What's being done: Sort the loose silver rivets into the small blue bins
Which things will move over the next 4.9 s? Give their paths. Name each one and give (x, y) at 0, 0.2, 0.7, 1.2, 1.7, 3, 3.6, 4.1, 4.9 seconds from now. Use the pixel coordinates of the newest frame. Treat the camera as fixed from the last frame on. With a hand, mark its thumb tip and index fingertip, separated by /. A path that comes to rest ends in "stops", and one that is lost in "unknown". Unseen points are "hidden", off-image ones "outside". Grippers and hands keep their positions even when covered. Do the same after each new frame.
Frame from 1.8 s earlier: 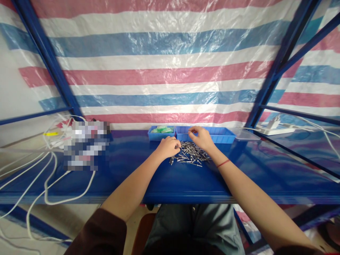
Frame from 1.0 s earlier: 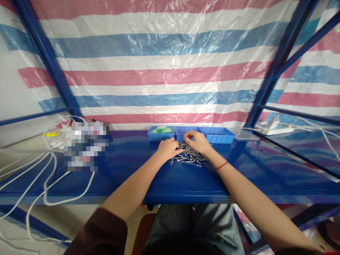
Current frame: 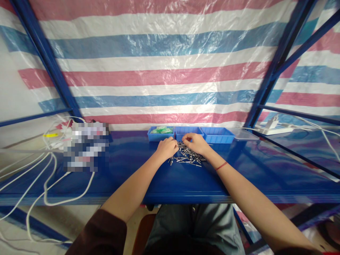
silver rivet: hidden hidden hidden hidden hidden (181, 137) (188, 129) hidden hidden
left hand: (176, 146)/(177, 148) (176, 138)/(177, 140) (182, 139)/(182, 139) (181, 136)/(180, 136) (176, 146)/(178, 148) (182, 140)/(182, 140) (178, 137)/(178, 138) (177, 148)/(177, 150) (176, 142)/(177, 145)
right hand: (184, 140)/(182, 143) (182, 142)/(181, 142) (182, 135)/(182, 138) (183, 135)/(180, 136) (193, 130)/(193, 128) (182, 136)/(180, 136) (190, 131)/(188, 134) (190, 133)/(188, 134) (185, 142)/(182, 143)

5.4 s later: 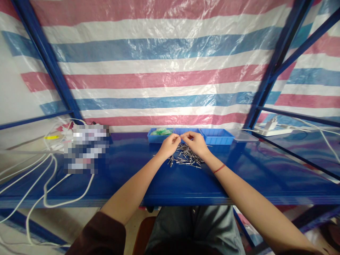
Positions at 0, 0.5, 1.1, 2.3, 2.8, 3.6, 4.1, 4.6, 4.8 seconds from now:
silver rivet: (180, 136) (180, 136) (178, 145) (182, 140) (181, 137) hidden hidden hidden hidden
left hand: (181, 138)/(181, 140) (180, 137)/(180, 138) (176, 142)/(179, 142) (184, 142)/(183, 143) (180, 138)/(178, 137) (183, 153)/(181, 155) (180, 149)/(178, 152) (182, 138)/(183, 140) (183, 140)/(183, 142)
right hand: (182, 136)/(182, 139) (183, 137)/(179, 137) (182, 148)/(179, 151) (182, 137)/(183, 138) (183, 137)/(182, 139) (189, 134)/(187, 136) (185, 140)/(183, 143) (181, 135)/(182, 137) (182, 136)/(182, 136)

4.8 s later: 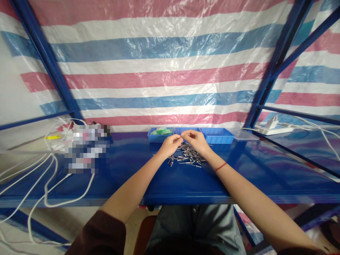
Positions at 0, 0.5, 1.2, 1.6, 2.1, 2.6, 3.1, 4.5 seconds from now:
left hand: (183, 139)/(184, 141) (183, 137)/(180, 138) (179, 148)/(182, 148) (191, 153)/(191, 155) (186, 152)/(187, 154) (186, 152)/(187, 154) (186, 152)/(187, 154) (182, 140)/(184, 142)
right hand: (182, 135)/(182, 135) (183, 137)/(180, 136) (191, 131)/(190, 131) (192, 134)/(190, 137) (192, 154)/(190, 155) (193, 152)/(188, 153) (192, 152)/(188, 153) (183, 138)/(185, 144)

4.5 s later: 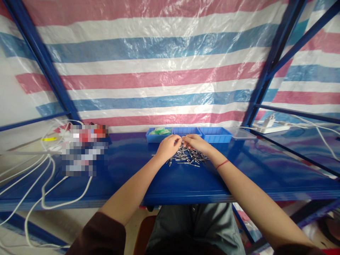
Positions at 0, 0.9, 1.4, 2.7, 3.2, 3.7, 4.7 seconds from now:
left hand: (181, 140)/(182, 142) (179, 135)/(180, 134) (178, 136)/(180, 136) (180, 152)/(180, 155) (177, 137)/(179, 139) (180, 139)/(180, 140) (168, 140)/(171, 141)
right hand: (181, 137)/(183, 143) (181, 134)/(184, 140) (181, 137)/(181, 135) (187, 136)/(184, 137) (180, 137)/(179, 138) (180, 135)/(180, 137) (190, 131)/(189, 129)

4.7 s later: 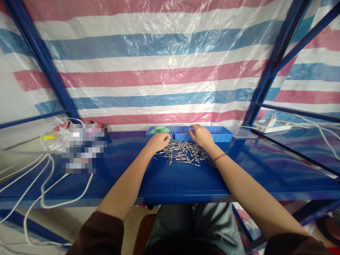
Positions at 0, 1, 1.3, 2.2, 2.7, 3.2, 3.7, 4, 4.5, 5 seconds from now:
left hand: (169, 139)/(172, 140) (171, 143)/(175, 141) (179, 139)/(179, 138) (177, 133)/(178, 132) (178, 135)/(180, 138) (172, 141)/(177, 141) (174, 149)/(178, 148) (174, 147)/(180, 143) (171, 161)/(167, 147) (167, 161)/(160, 149)
right hand: (191, 130)/(190, 128) (179, 146)/(177, 149) (179, 139)/(179, 141) (180, 135)/(180, 134) (179, 134)/(180, 133) (190, 131)/(188, 128) (185, 149)/(180, 147) (188, 141)/(182, 142) (200, 155)/(197, 146) (197, 157)/(194, 149)

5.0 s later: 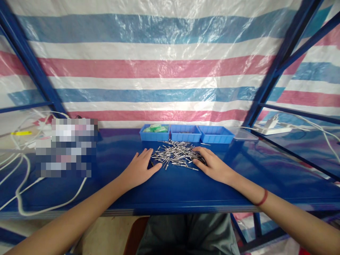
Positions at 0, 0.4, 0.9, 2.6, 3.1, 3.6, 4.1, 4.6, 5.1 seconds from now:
silver rivet: (206, 145) (206, 145) (206, 145) (204, 143) (204, 148) (185, 146) (171, 138) (172, 138) (179, 127)
left hand: (161, 164)/(154, 150) (170, 167)/(167, 146) (166, 161)/(169, 161) (152, 161)/(155, 147) (161, 170)/(164, 151) (173, 164)/(172, 149) (172, 138)/(174, 145) (173, 141)/(175, 141) (170, 137)/(170, 135)
right hand: (194, 160)/(191, 151) (181, 166)/(180, 148) (188, 153)/(184, 154) (208, 145)/(204, 141) (205, 146)/(204, 148) (188, 146)/(185, 147) (170, 135)/(171, 137) (173, 138)/(171, 140) (182, 129)/(181, 136)

